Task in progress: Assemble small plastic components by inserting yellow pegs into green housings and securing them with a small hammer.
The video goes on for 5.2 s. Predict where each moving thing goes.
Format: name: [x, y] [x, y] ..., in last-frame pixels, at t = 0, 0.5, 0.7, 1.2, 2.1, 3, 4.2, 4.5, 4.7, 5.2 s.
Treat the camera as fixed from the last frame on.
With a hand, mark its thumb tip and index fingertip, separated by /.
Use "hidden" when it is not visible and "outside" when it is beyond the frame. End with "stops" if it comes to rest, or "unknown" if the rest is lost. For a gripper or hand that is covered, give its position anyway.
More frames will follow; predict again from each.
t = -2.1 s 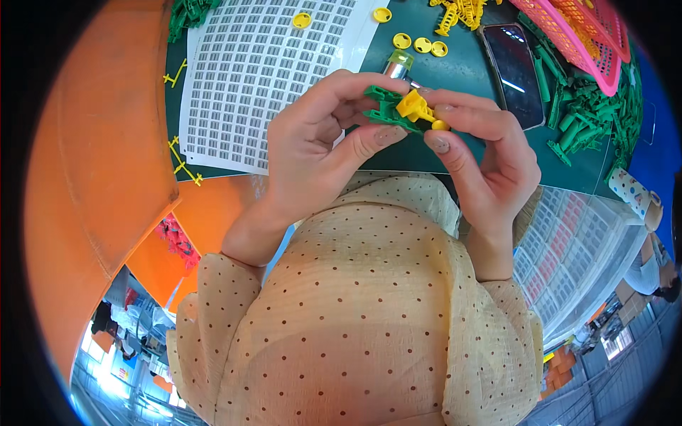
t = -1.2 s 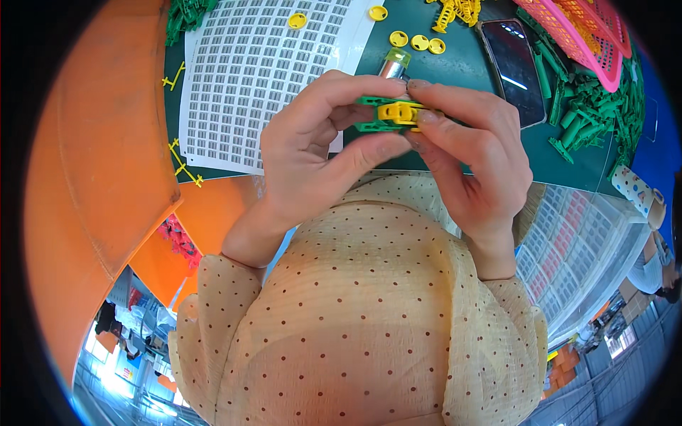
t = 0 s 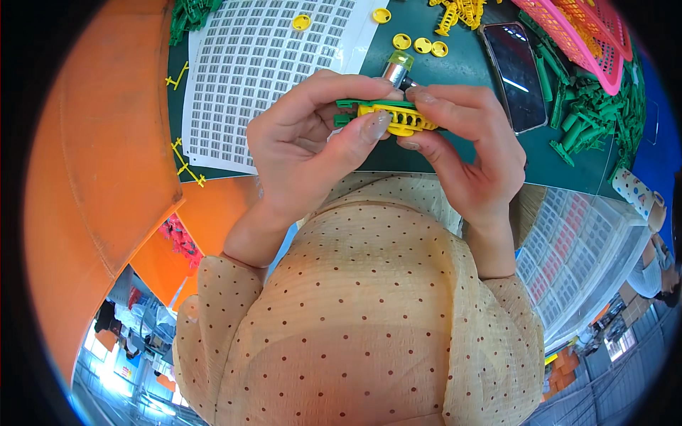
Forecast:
green two-part plastic housing: [388, 111] [395, 111] [394, 110] [400, 107] [405, 99] [398, 91] [404, 99] [404, 98] [408, 96] [423, 97]
yellow ribbed spring peg: [397, 119] [399, 119] [394, 119] [399, 116] [401, 109] [395, 98] [398, 106] [398, 103] [400, 102] [413, 103]
left hand: [373, 122]/[379, 86] [372, 125]/[378, 88] [372, 124]/[378, 89] [382, 120]/[386, 75] [374, 106]/[388, 54] [373, 92]/[378, 35] [379, 103]/[382, 44] [373, 96]/[384, 56] [377, 94]/[385, 47] [401, 111]/[402, 59]
right hand: [405, 137]/[424, 103] [420, 140]/[413, 96] [413, 128]/[409, 95] [416, 129]/[417, 96] [421, 126]/[425, 94] [410, 114]/[419, 90] [413, 119]/[424, 95] [408, 119]/[424, 94] [416, 120]/[439, 92] [445, 119]/[454, 92]

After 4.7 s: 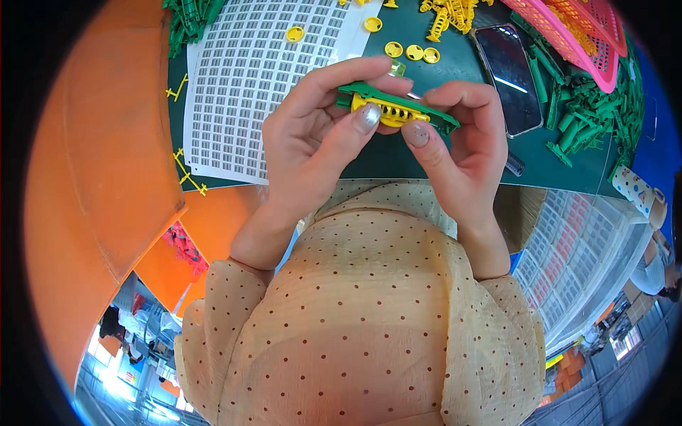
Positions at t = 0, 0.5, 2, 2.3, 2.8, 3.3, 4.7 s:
green two-part plastic housing: [399, 105] [412, 106] [410, 107] [410, 106] [402, 95] [398, 94] [396, 122]
left hand: [367, 105]/[376, 58] [391, 122]/[392, 69] [378, 124]/[373, 81] [381, 122]/[370, 84] [386, 119]/[370, 87] [382, 113]/[366, 92] [398, 140]/[400, 95]
right hand: [407, 129]/[429, 100] [435, 128]/[444, 99] [454, 133]/[456, 103] [443, 139]/[445, 105] [421, 134]/[435, 104] [411, 142]/[429, 114] [421, 137]/[437, 86]

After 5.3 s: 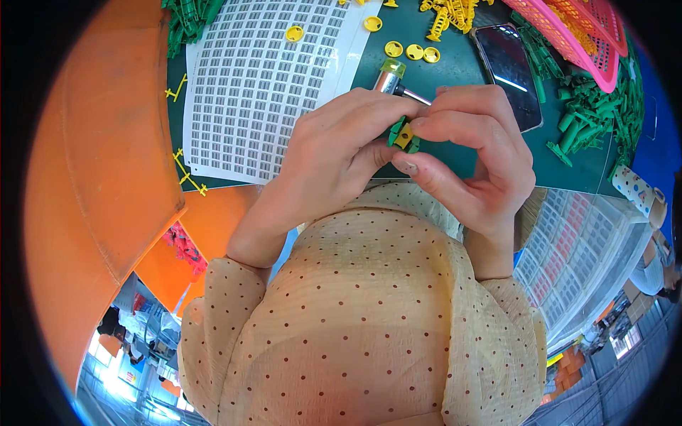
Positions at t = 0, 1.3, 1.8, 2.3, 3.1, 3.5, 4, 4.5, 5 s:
green two-part plastic housing: [405, 135] [405, 115] [404, 139] [408, 126] [404, 133] [410, 141] [399, 130] [402, 144] [397, 103]
yellow ribbed spring peg: [405, 135] [406, 116] [405, 136] [384, 128] [397, 128] [394, 135] [418, 129] [418, 137] hidden
left hand: [392, 144]/[417, 109] [413, 147]/[403, 87] [397, 152]/[402, 112] [409, 156]/[409, 105] [403, 154]/[406, 104] [409, 155]/[412, 118] [393, 162]/[387, 108] [411, 160]/[409, 119] [407, 124]/[400, 88]
right hand: [400, 161]/[422, 125] [422, 153]/[423, 96] [415, 159]/[424, 120] [438, 146]/[441, 100] [437, 148]/[446, 109] [422, 157]/[434, 115] [427, 151]/[440, 109] [404, 146]/[409, 119] [443, 65]/[445, 43]

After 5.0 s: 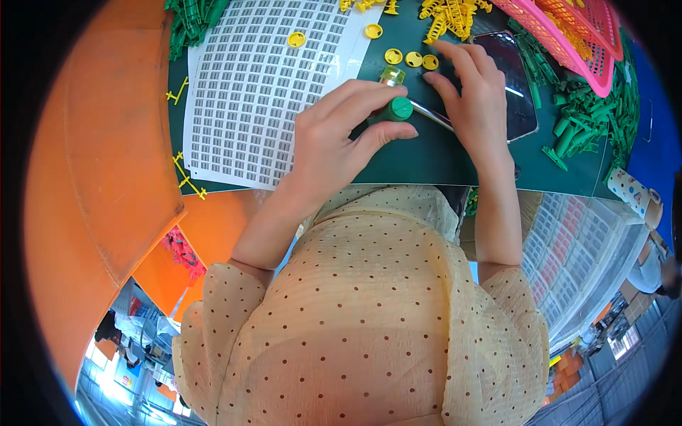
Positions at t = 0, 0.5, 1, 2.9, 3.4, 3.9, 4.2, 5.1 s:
green two-part plastic housing: [396, 109] [412, 128] [413, 129] [411, 134] [414, 133] [493, 151] [520, 210] hidden
yellow ribbed spring peg: hidden hidden hidden hidden [420, 136] [495, 144] hidden hidden
round yellow cap: [429, 62] [448, 74] [418, 124] [413, 134] [389, 138] [452, 139] hidden hidden
small hammer with black handle: [436, 118] [436, 118] [436, 118] [539, 230] [459, 116] [435, 103] stops
left hand: [406, 130]/[400, 94] [408, 140]/[418, 111] [404, 138]/[409, 113] [400, 142]/[416, 117] [396, 150]/[410, 114] [407, 138]/[404, 101] [289, 59]/[277, 43] [245, 65]/[232, 46]
right hand: [442, 72]/[444, 49] [443, 86]/[442, 67] [420, 136]/[417, 109] [488, 211]/[489, 185] [457, 123]/[465, 104] [493, 162]/[499, 143] [557, 217]/[562, 211] [406, 24]/[401, 8]

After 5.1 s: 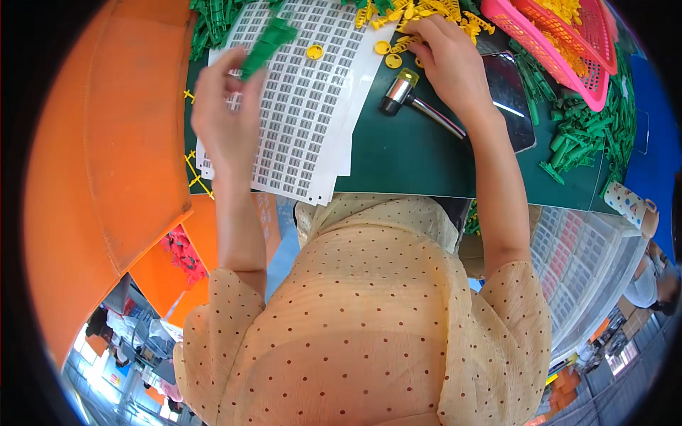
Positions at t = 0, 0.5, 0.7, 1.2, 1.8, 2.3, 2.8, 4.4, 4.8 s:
green housing half: [269, 43] [341, 86] stops
green housing half: [264, 52] [342, 101] [343, 118] [356, 139] [406, 143] [398, 142] [398, 144] [403, 145] [415, 145]
yellow ribbed spring peg: hidden [418, 46] [430, 60] [421, 137] [434, 144] [423, 140] [400, 141] [405, 146] [412, 144]
left hand: [264, 73]/[253, 53] [316, 112]/[310, 98] [331, 120]/[323, 110] [341, 136]/[346, 120] [394, 160]/[394, 137] [389, 157]/[393, 134] [381, 154]/[380, 135] [385, 152]/[390, 145] [388, 151]/[392, 143]
right hand: [413, 44]/[410, 28] [428, 56]/[429, 44] [436, 75]/[442, 61] [425, 152]/[426, 127] [426, 157]/[427, 126] [430, 156]/[429, 134] [416, 151]/[407, 132] [415, 153]/[411, 139] [440, 152]/[440, 129]

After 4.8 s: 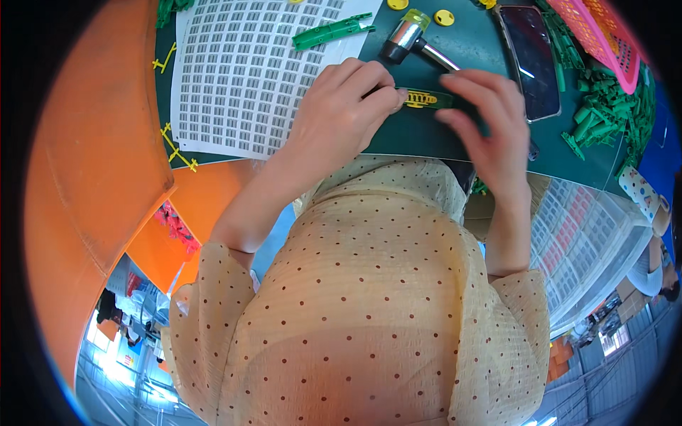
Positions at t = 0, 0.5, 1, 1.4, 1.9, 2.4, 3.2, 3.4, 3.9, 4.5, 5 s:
green housing half: [424, 100] [422, 90] [438, 93] [438, 93] [438, 93] [413, 97] [397, 88] [401, 88] [395, 87] [401, 82] [388, 91]
yellow ribbed spring peg: [420, 99] [420, 91] [421, 91] [422, 91] [424, 91] [412, 98] [399, 85] [404, 88] [397, 90] [406, 86] [386, 76]
green housing half: [573, 147] [570, 143] [456, 108] [430, 90] [412, 102] [412, 88] [415, 84] [417, 82] [413, 84] [417, 80] [413, 87]
left hand: [391, 106]/[396, 97] [394, 101]/[399, 90] [421, 122]/[429, 90] [396, 103]/[416, 88] [410, 147]/[426, 149] [381, 105]/[382, 73] [375, 78]/[372, 42] [378, 78]/[375, 42] [378, 77]/[374, 41] [383, 77]/[375, 39] [398, 102]/[389, 53]
right hand: [453, 110]/[455, 83] [567, 142]/[573, 132] [469, 122]/[476, 93] [469, 115]/[484, 94] [443, 142]/[445, 112] [440, 107]/[434, 84] [429, 121]/[437, 84] [432, 119]/[442, 82] [414, 125]/[432, 92] [412, 123]/[433, 89] [409, 121]/[435, 91]

